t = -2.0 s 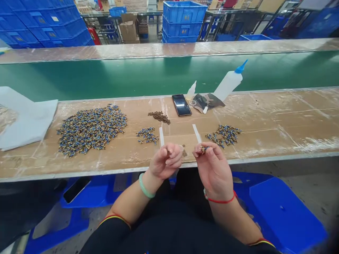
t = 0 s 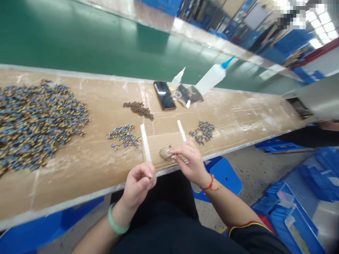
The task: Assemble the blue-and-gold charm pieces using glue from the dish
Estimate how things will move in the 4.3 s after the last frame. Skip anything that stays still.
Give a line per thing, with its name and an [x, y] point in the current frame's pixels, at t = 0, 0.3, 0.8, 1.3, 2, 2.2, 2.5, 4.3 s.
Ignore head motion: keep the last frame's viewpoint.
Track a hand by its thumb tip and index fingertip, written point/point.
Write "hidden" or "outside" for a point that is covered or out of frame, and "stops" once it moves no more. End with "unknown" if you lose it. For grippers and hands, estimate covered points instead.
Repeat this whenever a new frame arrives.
blue-and-gold charm figure: [172, 155] [167, 154] [164, 154] [181, 151] [182, 159] [188, 161] [197, 173] [204, 201]
small brown cap piece: [150, 179] [144, 177] [142, 175] [144, 170] [165, 169] [173, 167] [181, 175] [179, 187]
left hand: [147, 183]/[148, 184] [140, 176]/[144, 179] [139, 173]/[144, 176] [143, 168]/[144, 170] [166, 167]/[163, 167] [174, 168]/[167, 166] [183, 183]/[173, 175] [175, 200]/[175, 187]
right hand: [169, 156]/[166, 160] [166, 155]/[162, 156] [164, 154]/[162, 155] [174, 152]/[171, 152] [192, 159]/[183, 155] [197, 160]/[187, 154] [205, 175]/[193, 169] [197, 205]/[196, 200]

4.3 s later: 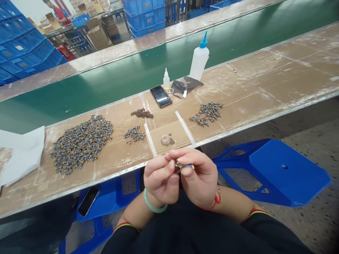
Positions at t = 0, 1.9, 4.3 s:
blue-and-gold charm figure: [185, 167] [189, 152] [215, 118]
left hand: [174, 174]/[172, 164] [178, 180]/[172, 149] [134, 150]/[135, 144]
right hand: [180, 170]/[177, 165] [186, 153]/[181, 150] [212, 117]/[214, 121]

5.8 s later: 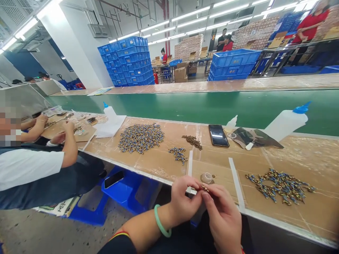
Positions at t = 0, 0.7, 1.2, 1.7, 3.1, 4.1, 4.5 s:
blue-and-gold charm figure: [204, 188] [203, 196] [212, 201] [240, 201] [236, 196] [245, 198] [249, 197]
left hand: [204, 192]/[200, 192] [206, 198]/[200, 199] [209, 194]/[204, 202] [186, 146]/[189, 146] [185, 146]/[184, 150] [221, 217]/[224, 222] [231, 223]/[227, 220]
right hand: [202, 191]/[200, 190] [201, 196]/[202, 203] [210, 199]/[207, 196] [235, 201]/[234, 198] [233, 196]/[231, 193] [239, 196]/[239, 193] [243, 194]/[241, 190]

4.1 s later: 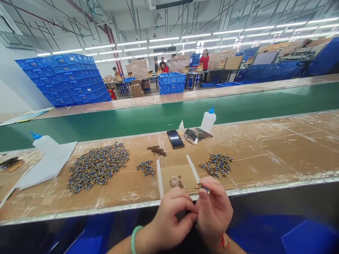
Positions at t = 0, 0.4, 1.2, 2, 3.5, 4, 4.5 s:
blue-and-gold charm figure: [204, 188] [206, 185] [195, 182] [195, 183] [223, 192] [233, 199] [191, 203]
left hand: [195, 215]/[198, 219] [202, 216]/[201, 214] [203, 229]/[196, 224] [159, 179]/[165, 184] [179, 235]/[180, 232] unknown
right hand: [200, 188]/[199, 186] [203, 184]/[201, 182] [195, 182]/[192, 181] [193, 181]/[193, 179] [223, 189]/[224, 190] [232, 198]/[232, 199] [189, 204]/[187, 202]

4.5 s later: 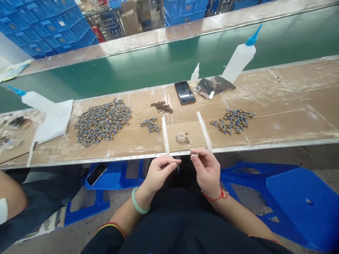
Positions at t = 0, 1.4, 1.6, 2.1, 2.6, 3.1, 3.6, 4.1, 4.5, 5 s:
blue-and-gold charm figure: [193, 155] [196, 138] [197, 137] [206, 134] [206, 136] [204, 139] [200, 143] [200, 143] [201, 143] [183, 151]
small brown cap piece: hidden hidden hidden [173, 142] [169, 142] [162, 149] [169, 153] [171, 153] [172, 153] [175, 154]
left hand: [178, 163]/[180, 163] [200, 169]/[194, 169] [200, 170]/[193, 171] [173, 140]/[176, 144] [167, 140]/[172, 147] [160, 146]/[164, 154] [168, 152]/[170, 158] [169, 151]/[172, 158] [170, 151]/[174, 157] [173, 152]/[175, 160]
right hand: [191, 155]/[189, 154] [200, 135]/[196, 135] [200, 136]/[196, 136] [208, 133]/[205, 132] [206, 136]/[206, 133] [198, 139]/[197, 139] [198, 143]/[196, 144] [199, 144]/[198, 145] [202, 144]/[199, 143] [183, 151]/[179, 151]

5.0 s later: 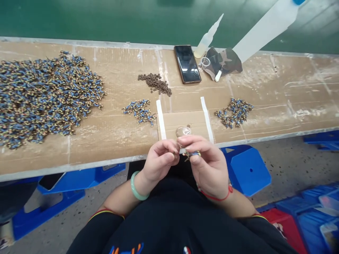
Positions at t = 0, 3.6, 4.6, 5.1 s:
blue-and-gold charm figure: [192, 154] [244, 191] [248, 181] hidden
small brown cap piece: [175, 154] [234, 181] [234, 171] [233, 171]
left hand: [176, 155]/[173, 158] [222, 210]/[250, 177] [221, 213]/[244, 166] [222, 213]/[245, 166]
right hand: [193, 156]/[184, 153] [225, 196]/[236, 185] [240, 184]/[259, 179] unknown

